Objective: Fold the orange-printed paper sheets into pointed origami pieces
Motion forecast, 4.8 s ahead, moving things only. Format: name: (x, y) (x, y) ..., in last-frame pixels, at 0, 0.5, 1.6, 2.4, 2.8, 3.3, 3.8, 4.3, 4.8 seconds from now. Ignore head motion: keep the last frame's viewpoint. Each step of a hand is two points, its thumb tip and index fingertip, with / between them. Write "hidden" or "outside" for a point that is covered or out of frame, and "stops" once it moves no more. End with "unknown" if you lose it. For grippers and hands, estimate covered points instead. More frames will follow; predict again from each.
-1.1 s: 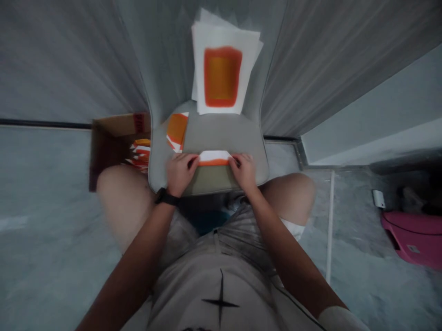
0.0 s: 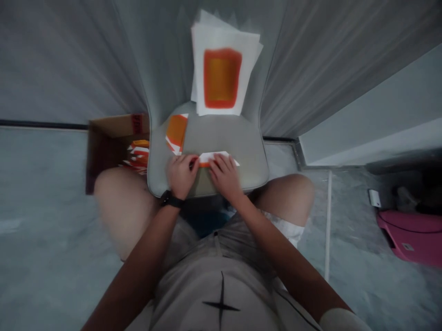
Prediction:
folded orange and white paper: (214, 159) (214, 160) (217, 160) (216, 159) (216, 160) (211, 160) (209, 158) (213, 169) (212, 174)
left hand: (199, 158)/(198, 158) (198, 158)/(199, 159) (207, 180)/(205, 162) (201, 180)/(196, 162) (201, 179)/(196, 161) (197, 163)/(193, 159) (196, 159)/(193, 160) (200, 168)/(199, 161) (196, 166)/(197, 168)
right hand: (211, 170)/(207, 160) (206, 172)/(203, 161) (206, 171)/(202, 160) (207, 172)/(206, 159) (207, 172)/(206, 159) (205, 166)/(206, 156) (205, 161)/(209, 151) (205, 162)/(209, 164) (201, 166)/(210, 168)

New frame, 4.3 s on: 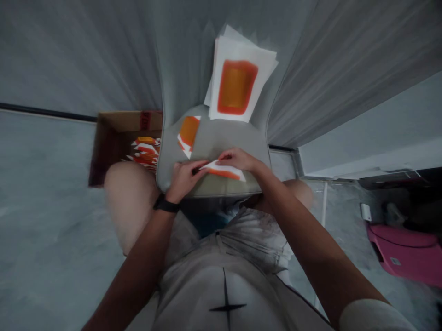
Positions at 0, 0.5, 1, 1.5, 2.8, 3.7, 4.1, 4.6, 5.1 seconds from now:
folded orange and white paper: (222, 170) (221, 175) (218, 188) (213, 189) (213, 188) (221, 178) (223, 176) stops
left hand: (210, 168)/(209, 162) (207, 166)/(206, 168) (213, 172)/(215, 179) (212, 171)/(215, 171) (211, 169)/(214, 173) (222, 174)/(218, 174) (222, 174)/(219, 174) (221, 175)/(219, 174) (224, 182)/(222, 177)
right hand: (216, 163)/(218, 166) (213, 166)/(219, 169) (222, 173)/(218, 178) (216, 176)/(219, 178) (217, 178)/(217, 178) (228, 174)/(225, 177) (227, 175)/(223, 177) (226, 174)/(224, 176) (228, 179)/(227, 182)

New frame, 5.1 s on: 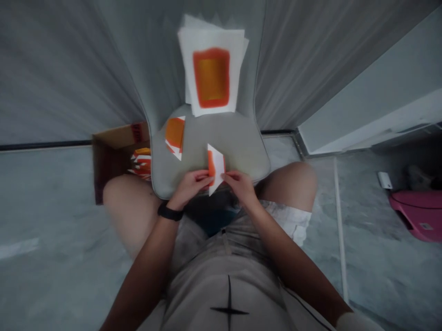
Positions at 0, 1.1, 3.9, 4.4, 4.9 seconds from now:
folded orange and white paper: (215, 169) (211, 143) (175, 136) stops
left hand: (216, 177)/(215, 173) (176, 155)/(181, 156) unknown
right hand: (221, 174)/(221, 176) (222, 147)/(218, 149) (230, 163)/(223, 156) stops

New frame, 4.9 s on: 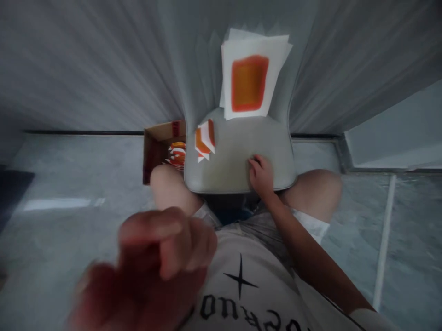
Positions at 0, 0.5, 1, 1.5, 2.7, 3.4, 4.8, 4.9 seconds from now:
orange-printed white paper sheet: (249, 82) (249, 82) (242, 82) (243, 84) (238, 160) (235, 161) (243, 166) (243, 164)
right hand: (252, 168)/(247, 160) (253, 162)/(247, 155) (246, 68)/(243, 41) (250, 44)/(243, 40) (256, 179)/(246, 165) (258, 178)/(254, 174) (264, 160)/(269, 158) (264, 160)/(271, 155)

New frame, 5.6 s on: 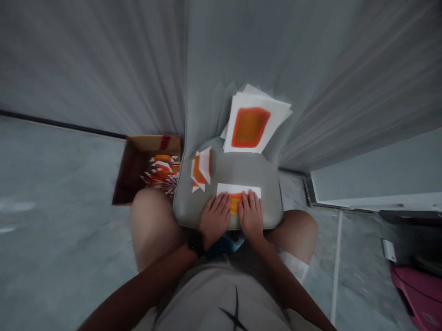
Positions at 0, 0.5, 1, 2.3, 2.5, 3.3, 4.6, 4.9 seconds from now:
orange-printed white paper sheet: (238, 200) (238, 201) (242, 199) (238, 201) (238, 201) (237, 200) (242, 185) (243, 185)
left hand: (229, 210)/(232, 197) (227, 211)/(227, 193) (255, 230)/(259, 207) (226, 216)/(233, 203) (225, 216)/(232, 203) (223, 215)/(229, 205) (239, 196)/(245, 185) (240, 197)/(246, 184)
right hand: (241, 203)/(244, 191) (256, 207)/(260, 194) (258, 206)/(262, 193) (254, 217)/(252, 207) (252, 217)/(250, 206) (255, 215)/(248, 207) (256, 185)/(255, 181) (251, 192)/(251, 183)

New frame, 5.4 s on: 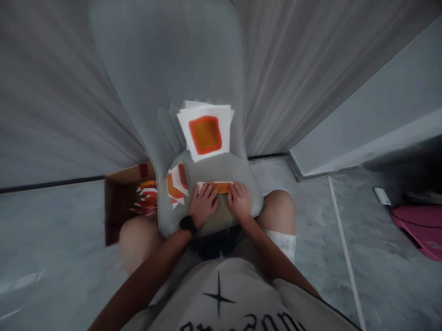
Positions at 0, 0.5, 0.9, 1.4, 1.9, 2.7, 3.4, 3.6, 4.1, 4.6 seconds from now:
left hand: (218, 199)/(221, 185) (219, 199)/(220, 186) (218, 198)/(219, 186) (218, 198)/(220, 185) (219, 198)/(219, 186) (218, 199)/(219, 186) (217, 197)/(204, 181) (216, 197)/(205, 181) (221, 205)/(214, 190) (213, 204)/(206, 191)
right hand: (231, 191)/(229, 183) (231, 191)/(229, 183) (231, 191)/(230, 183) (231, 190)/(230, 183) (231, 191)/(230, 183) (218, 190)/(218, 179) (226, 195)/(237, 181) (225, 194)/(236, 181) (226, 194)/(236, 181) (213, 200)/(216, 187)

